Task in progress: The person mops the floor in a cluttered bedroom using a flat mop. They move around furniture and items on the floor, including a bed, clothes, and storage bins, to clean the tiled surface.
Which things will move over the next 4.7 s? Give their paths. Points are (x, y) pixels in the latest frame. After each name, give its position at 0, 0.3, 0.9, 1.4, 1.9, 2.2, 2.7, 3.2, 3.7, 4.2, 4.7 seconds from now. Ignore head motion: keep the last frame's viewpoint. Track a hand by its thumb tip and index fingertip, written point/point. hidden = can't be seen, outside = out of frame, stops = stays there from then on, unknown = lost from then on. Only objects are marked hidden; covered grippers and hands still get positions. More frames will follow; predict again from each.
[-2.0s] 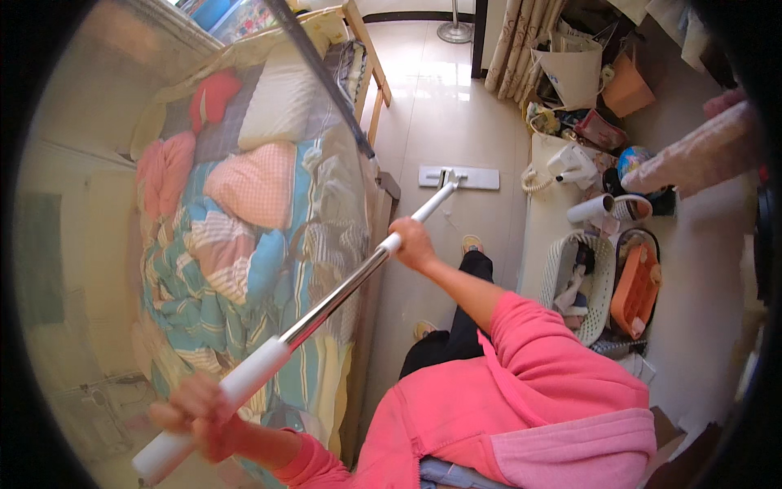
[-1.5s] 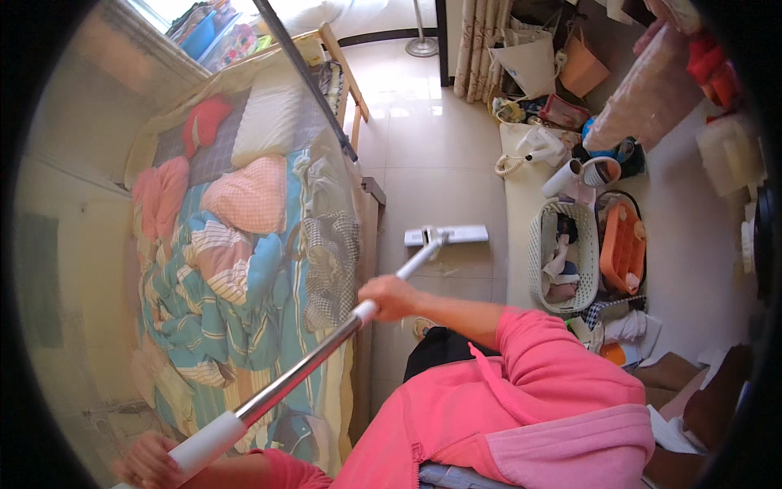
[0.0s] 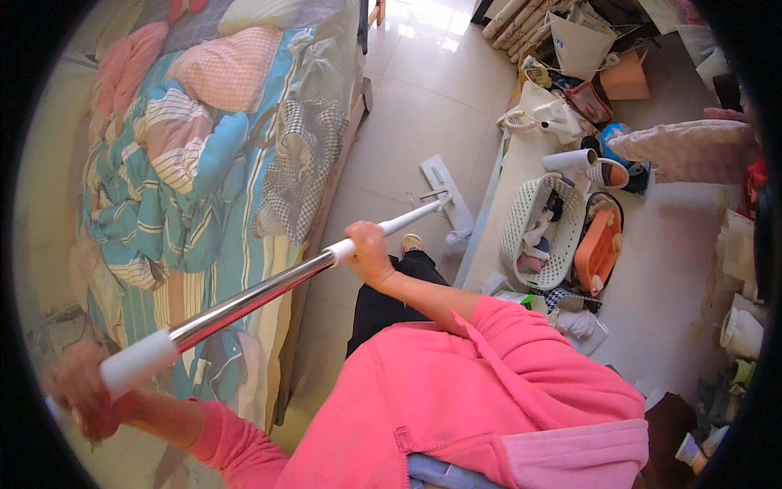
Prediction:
white flat mop with steel handle: (328, 258) (329, 274) (310, 310) (335, 289) (316, 283) (320, 326) (330, 284) (283, 332) (259, 433) (340, 389) (294, 439)
crumpled clear plastic wrapper: (457, 241) (457, 241) (457, 241) (457, 241) (457, 241) (457, 241) (457, 241) (457, 241) (457, 241) (457, 241) (367, 478)
right hand: (346, 247)/(349, 236) (345, 258)/(344, 251) (325, 285)/(322, 279) (339, 264)/(335, 257) (323, 253)/(317, 247) (334, 294)/(316, 296) (346, 247)/(332, 244) (304, 267)/(309, 263) (268, 369)/(264, 365) (357, 305)/(359, 305) (299, 380)/(303, 379)

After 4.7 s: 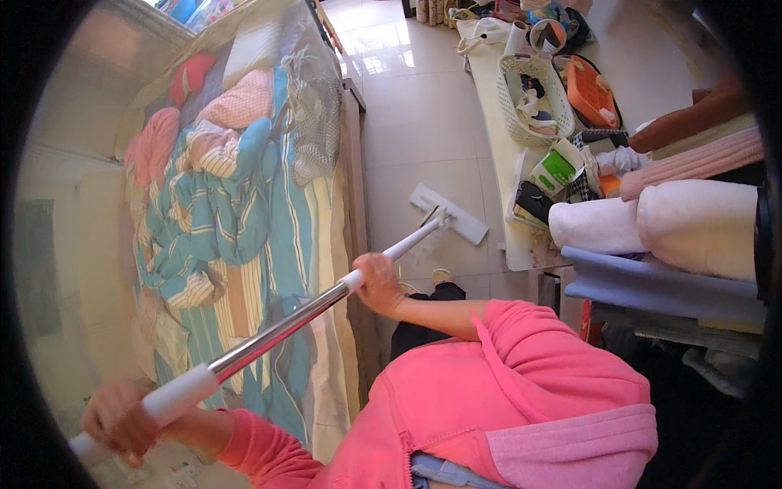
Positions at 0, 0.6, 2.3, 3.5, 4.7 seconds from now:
white flat mop with steel handle: (338, 291) (387, 252) (393, 402) (365, 454) (389, 487)
crumpled clear plastic wrapper: (426, 244) (393, 277) stops
left hand: (137, 463)/(118, 445) (352, 432)/(320, 425) outside outside outside
right hand: (356, 281)/(357, 269) (399, 217)/(394, 208) (394, 344)/(395, 338) (370, 399)/(368, 393) (390, 426)/(393, 426)

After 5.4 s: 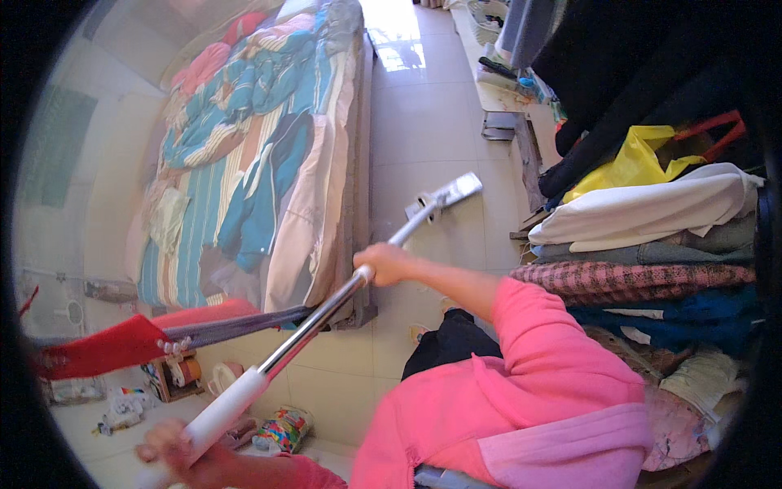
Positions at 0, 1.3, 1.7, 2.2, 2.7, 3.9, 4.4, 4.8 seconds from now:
white flat mop with steel handle: (352, 285) (379, 189) (361, 210) (341, 335) (341, 370) (365, 391) (307, 486) (307, 478)
left hand: (167, 449)/(160, 449) (332, 331)/(310, 318) (257, 347)/(239, 338) unknown
right hand: (370, 276)/(364, 269) (396, 179)/(393, 174) (376, 217)/(376, 202) (357, 332)/(355, 323) (359, 328)/(358, 321) (378, 338)/(377, 335) (324, 455)/(320, 454) (328, 441)/(321, 438)

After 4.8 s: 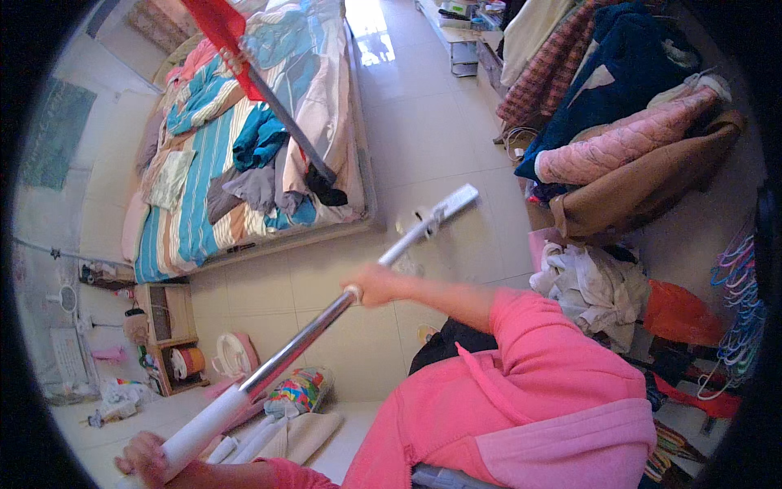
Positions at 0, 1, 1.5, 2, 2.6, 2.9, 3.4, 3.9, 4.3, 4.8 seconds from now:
white flat mop with steel handle: (340, 304) (377, 334) (447, 273) (371, 329) (413, 266) (365, 270) (374, 323) (377, 395) (389, 320) (380, 350)
left hand: (138, 458)/(135, 459) (125, 477)/(106, 460) (220, 400)/(228, 396) (114, 455)/(107, 441) (272, 416)/(252, 410) (250, 446)/(241, 448) outside unknown
right hand: (361, 296)/(351, 293) (385, 325)/(382, 320) (445, 261)/(443, 255) (378, 319)/(372, 314) (431, 249)/(428, 243) (382, 253)/(376, 251) (396, 306)/(384, 310) (402, 359)/(389, 359) (400, 275)/(396, 270) (395, 306)/(394, 300)

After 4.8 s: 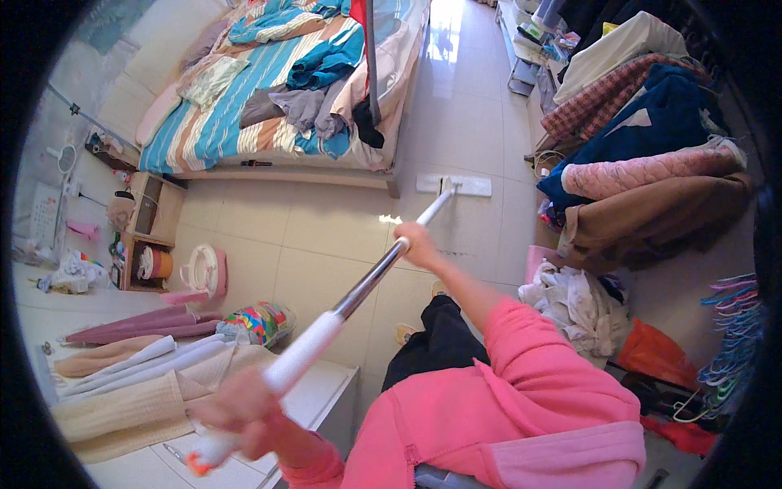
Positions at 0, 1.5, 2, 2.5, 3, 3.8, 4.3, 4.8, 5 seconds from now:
white flat mop with steel handle: (387, 259) (406, 215) (360, 225) (334, 191) (319, 186) (324, 200) (328, 194) (336, 182) (328, 191)
left hand: (258, 419)/(226, 420) (278, 351)/(247, 354) (167, 323)/(168, 296) (187, 200)/(190, 208) (170, 216)/(172, 219) (191, 259)/(186, 250) (211, 236)/(199, 231) (218, 221)/(203, 214) (196, 241)/(182, 231)
right hand: (399, 247)/(401, 240) (410, 216)/(411, 212) (366, 246)/(366, 235) (358, 213)/(360, 203) (353, 204)/(353, 193) (356, 216)/(357, 205) (358, 210)/(358, 199) (365, 199)/(366, 190) (357, 210)/(358, 200)

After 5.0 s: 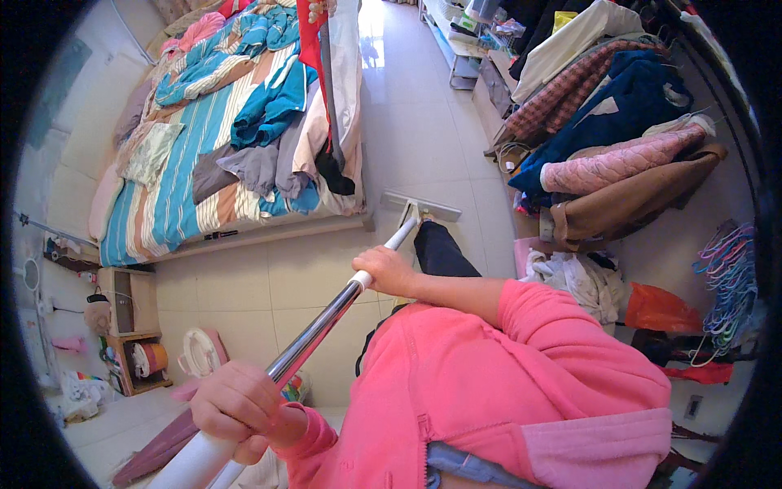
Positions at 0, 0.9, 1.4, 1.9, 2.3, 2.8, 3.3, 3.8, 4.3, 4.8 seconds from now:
white flat mop with steel handle: (348, 292) (346, 301) (357, 283) (373, 280) (386, 267) (427, 216) (452, 298) (462, 266) (456, 312) (381, 340)
left hand: (272, 438)/(245, 429) (271, 423)/(253, 421) (285, 401)/(269, 401) (322, 406)/(301, 407) (298, 483)/(263, 474) (376, 386)/(354, 409) unknown
right hand: (362, 281)/(362, 272) (358, 295)/(357, 287) (363, 284)/(362, 275) (375, 278)/(374, 270) (378, 266)/(375, 257) (398, 219)/(401, 210) (412, 293)/(410, 287) (429, 261)/(430, 250) (429, 290)/(428, 280) (393, 317)/(388, 307)

